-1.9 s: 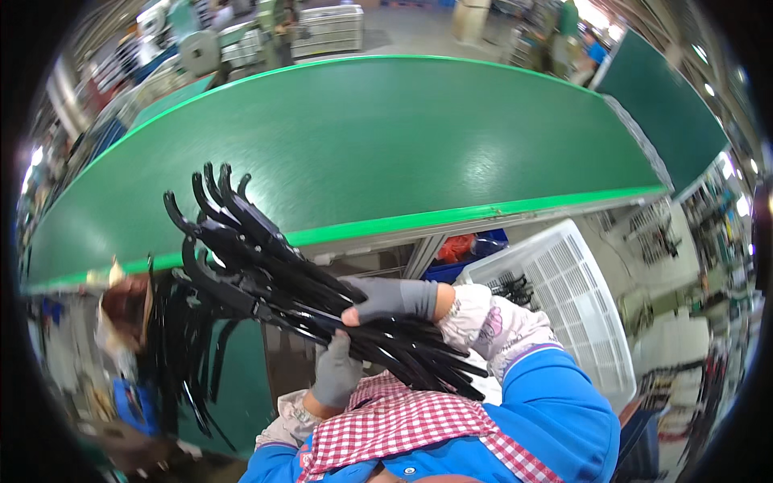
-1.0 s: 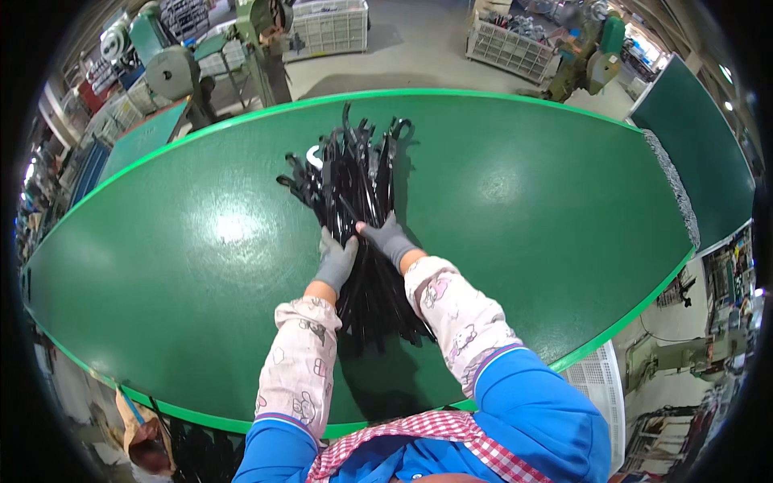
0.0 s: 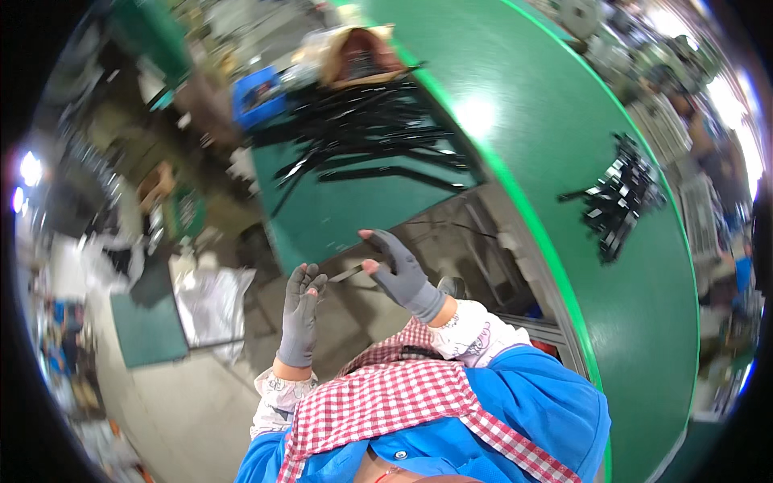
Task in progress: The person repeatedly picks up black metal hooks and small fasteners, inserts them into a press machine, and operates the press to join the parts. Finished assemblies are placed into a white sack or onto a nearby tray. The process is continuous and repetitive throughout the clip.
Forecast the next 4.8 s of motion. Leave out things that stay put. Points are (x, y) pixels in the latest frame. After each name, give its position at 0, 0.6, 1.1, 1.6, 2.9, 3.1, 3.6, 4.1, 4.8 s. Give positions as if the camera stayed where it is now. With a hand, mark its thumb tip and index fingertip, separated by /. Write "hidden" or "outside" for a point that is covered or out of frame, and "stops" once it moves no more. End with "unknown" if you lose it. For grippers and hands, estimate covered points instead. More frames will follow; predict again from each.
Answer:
black curved hook: hidden hidden hidden hidden hidden (163, 300) (149, 310) (208, 304) (219, 273)
left hand: (313, 289)/(305, 265) (178, 338)/(170, 327) (127, 280)/(120, 283) (132, 248)/(130, 248) (165, 301)/(155, 293) (166, 297)/(163, 291) (156, 322)/(155, 316) (208, 323)/(217, 292) (218, 291)/(216, 272)
right hand: (367, 267)/(365, 237) (204, 249)/(201, 236) (217, 208)/(217, 201) (223, 209)/(223, 205) (154, 224)/(155, 224) (151, 228)/(154, 228) (179, 250)/(184, 245) (187, 271)/(192, 271) (226, 242)/(230, 244)

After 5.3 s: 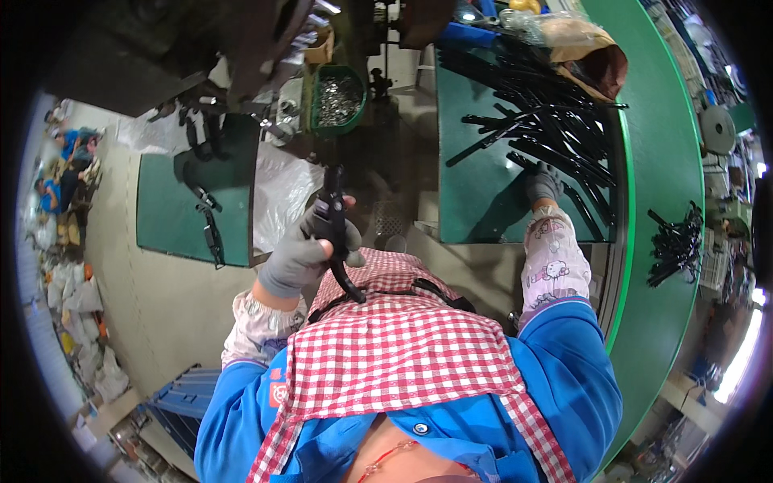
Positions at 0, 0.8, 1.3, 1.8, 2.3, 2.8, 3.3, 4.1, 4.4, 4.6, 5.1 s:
black curved hook: (335, 229) (295, 197) (278, 203) (269, 147) (284, 124) (238, 117) (217, 76) (211, 206) (132, 189) (134, 240) (146, 213)
black curved hook: (211, 234) (211, 234) (211, 234) (211, 234) (211, 234) (211, 234) (211, 234) (211, 234) (211, 234) (211, 234) (198, 194)
bent black metal tube: (559, 185) (444, 181) (306, 187) (269, 147) (313, 130) (320, 202) (336, 180) (250, 244) (188, 238) (189, 252) (191, 231)
left hand: (329, 247)/(349, 198) (297, 232)/(300, 195) (257, 226)/(255, 191) (241, 170)/(239, 136) (251, 140)/(256, 116) (349, 261)/(375, 258) (360, 263)/(379, 264) (215, 224)/(221, 224) (187, 219)/(189, 219) (186, 238)/(187, 237) (203, 196)/(193, 186)
right hand: (529, 172)/(538, 165) (405, 192)/(404, 161) (308, 200)/(312, 166) (282, 159)/(292, 123) (301, 145)/(334, 133) (348, 86)/(367, 80) (385, 104)/(393, 97) (382, 110)/(388, 94) (385, 113)/(390, 94) (388, 112)/(392, 93) (372, 111)/(378, 105)

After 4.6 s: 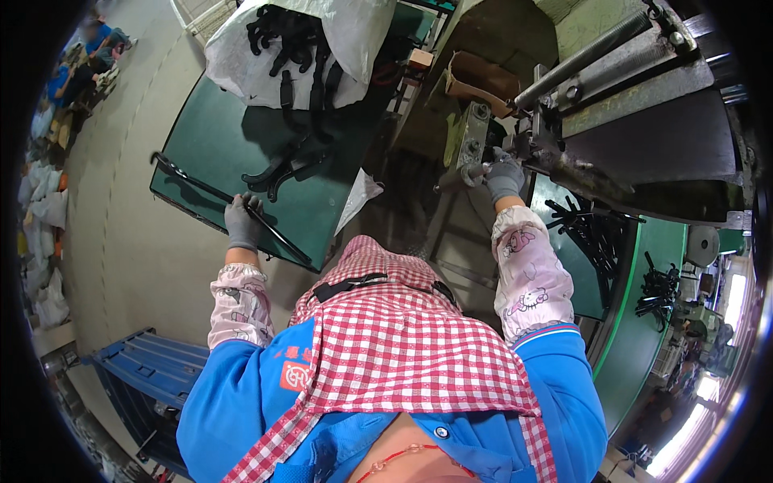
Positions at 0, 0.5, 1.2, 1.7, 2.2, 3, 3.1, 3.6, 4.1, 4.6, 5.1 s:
black curved hook: (167, 165) (197, 140) stops
black curved hook: (268, 176) (290, 152) (466, 217) (536, 255) (563, 263) (577, 284) (565, 281) (471, 249) (432, 213) (453, 168) (467, 135)
bent black metal tube: (248, 209) (258, 188) stops
bent black metal tube: hidden hidden hidden (584, 206) (590, 219) (563, 278) (561, 274) (533, 252) (513, 236) (526, 220) (538, 196)
left hand: (243, 192)/(243, 191) (283, 157)/(273, 140) (410, 212)/(417, 201) (461, 258)/(463, 240) (496, 268)/(494, 250) (509, 276)/(525, 250) (497, 277)/(512, 248) (422, 257)/(434, 229) (397, 224)/(418, 193) (420, 177)/(442, 148) (450, 146)/(460, 123)
right hand: (491, 164)/(496, 151) (488, 161)/(490, 157) (475, 150)/(475, 139) (572, 193)/(583, 199) (585, 213)/(589, 215) (589, 292)/(584, 283) (588, 288)/(583, 278) (560, 262)/(556, 252) (532, 247)/(535, 237) (542, 231)/(544, 227) (555, 204)/(551, 208)

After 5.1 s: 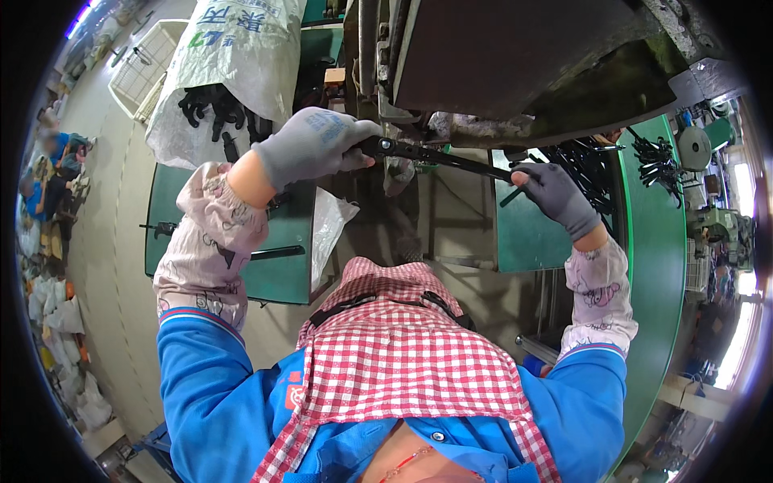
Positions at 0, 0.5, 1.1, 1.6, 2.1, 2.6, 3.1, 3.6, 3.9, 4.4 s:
black curved hook: (378, 145) (361, 105) (382, 80) (161, 251) (169, 249) stops
black curved hook: (256, 212) (256, 212) (256, 212) (256, 212) (254, 201) (374, 212) (462, 248) (467, 235) (456, 227) (382, 218)
bent black metal tube: (493, 171) (466, 230) (473, 204) (234, 264) (226, 253) stops
bent black metal tube: hidden hidden hidden hidden hidden hidden (565, 190) (566, 185) (542, 202) (468, 198)
left hand: (369, 161)/(374, 131) (396, 179)/(383, 142) (493, 254)/(496, 253) (225, 256)/(222, 254) (261, 211)/(253, 194) (367, 229)/(368, 210) (455, 264)/(446, 246) (458, 256)/(449, 227) (433, 249)/(436, 214) (368, 236)/(369, 203)
right hand: (512, 175)/(513, 179) (474, 186)/(469, 191) (440, 148)/(446, 146) (437, 147)/(439, 143) (418, 149)/(418, 146) (409, 149)/(408, 132) (553, 187)/(562, 178) (553, 190)/(553, 178) (532, 209)/(533, 194) (452, 214)/(468, 197)

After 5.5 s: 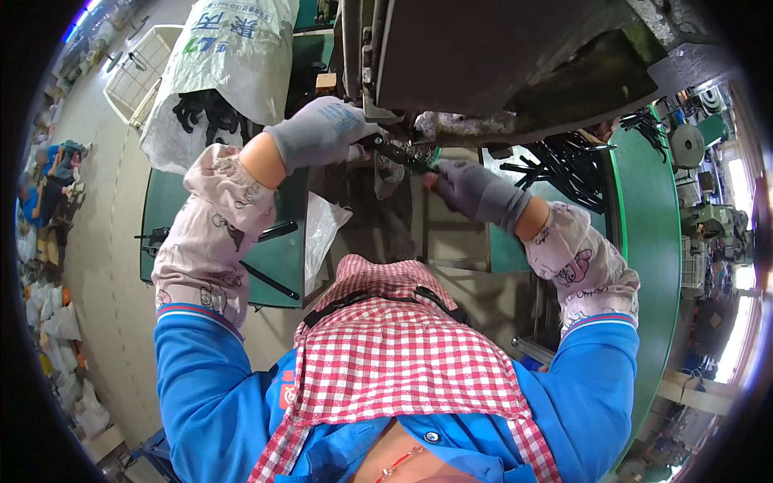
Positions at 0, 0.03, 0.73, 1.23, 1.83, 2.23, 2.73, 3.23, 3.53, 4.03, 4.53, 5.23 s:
black curved hook: (373, 141) (371, 140) (382, 140) (353, 115) (166, 276) (168, 245) hidden hidden hidden hidden hidden hidden
black curved hook: (226, 157) (226, 157) (226, 157) (226, 157) (226, 157) (226, 157) (224, 162) (286, 213) (391, 252) (441, 256) (386, 224) (376, 150)
bent black metal tube: (459, 185) (471, 209) (468, 230) (448, 207) (236, 286) (246, 247) hidden hidden hidden hidden hidden hidden
bent black metal tube: hidden hidden hidden (549, 227) (549, 227) (549, 227) (549, 227) (549, 227) (551, 223) (559, 240) (505, 216) (458, 150)
left hand: (359, 157)/(373, 131) (358, 155)/(371, 129) (367, 137)/(373, 118) (489, 252)/(492, 263) (230, 270)/(223, 271) (229, 205)/(197, 202) (234, 159)/(229, 165) (290, 224)/(281, 202) (385, 267)/(382, 246) (420, 274)/(419, 240) (375, 241)/(372, 207) (364, 168)/(366, 138)
right hand: (422, 180)/(435, 177) (420, 183)/(435, 182) (424, 167)/(419, 184) (416, 133)/(422, 128) (429, 147)/(425, 131) (423, 145)/(430, 133) (409, 162)/(406, 150) (411, 172)/(408, 176) (495, 213)/(497, 206) (501, 239)/(502, 220) (440, 222)/(449, 204) (438, 162)/(430, 140)

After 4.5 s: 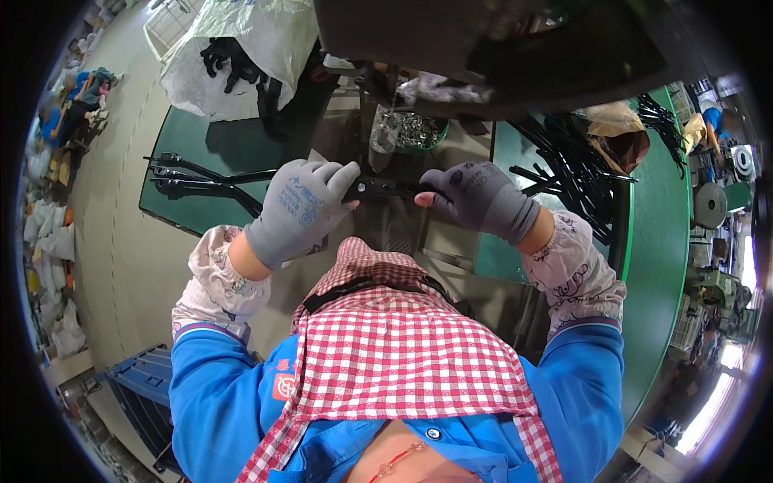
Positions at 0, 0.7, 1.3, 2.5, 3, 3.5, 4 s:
black curved hook: (359, 188) (367, 114) (367, 109) (150, 185) (172, 167) hidden hidden
black curved hook: hidden hidden hidden hidden hidden (262, 110) (325, 191)
bent black metal tube: (465, 193) (429, 114) (431, 146) (211, 201) (234, 165) hidden hidden
left hand: (350, 206)/(352, 170) (354, 131)/(362, 102) (357, 123)/(372, 95) (230, 184)/(234, 182) (237, 150)/(209, 144) (262, 114)/(263, 113) (327, 174)/(322, 157)
right hand: (419, 201)/(435, 186) (433, 140)/(431, 118) (409, 146)/(426, 161) (438, 136)/(442, 127) (436, 140)/(445, 136) (405, 131)/(404, 120) (374, 123)/(379, 115)

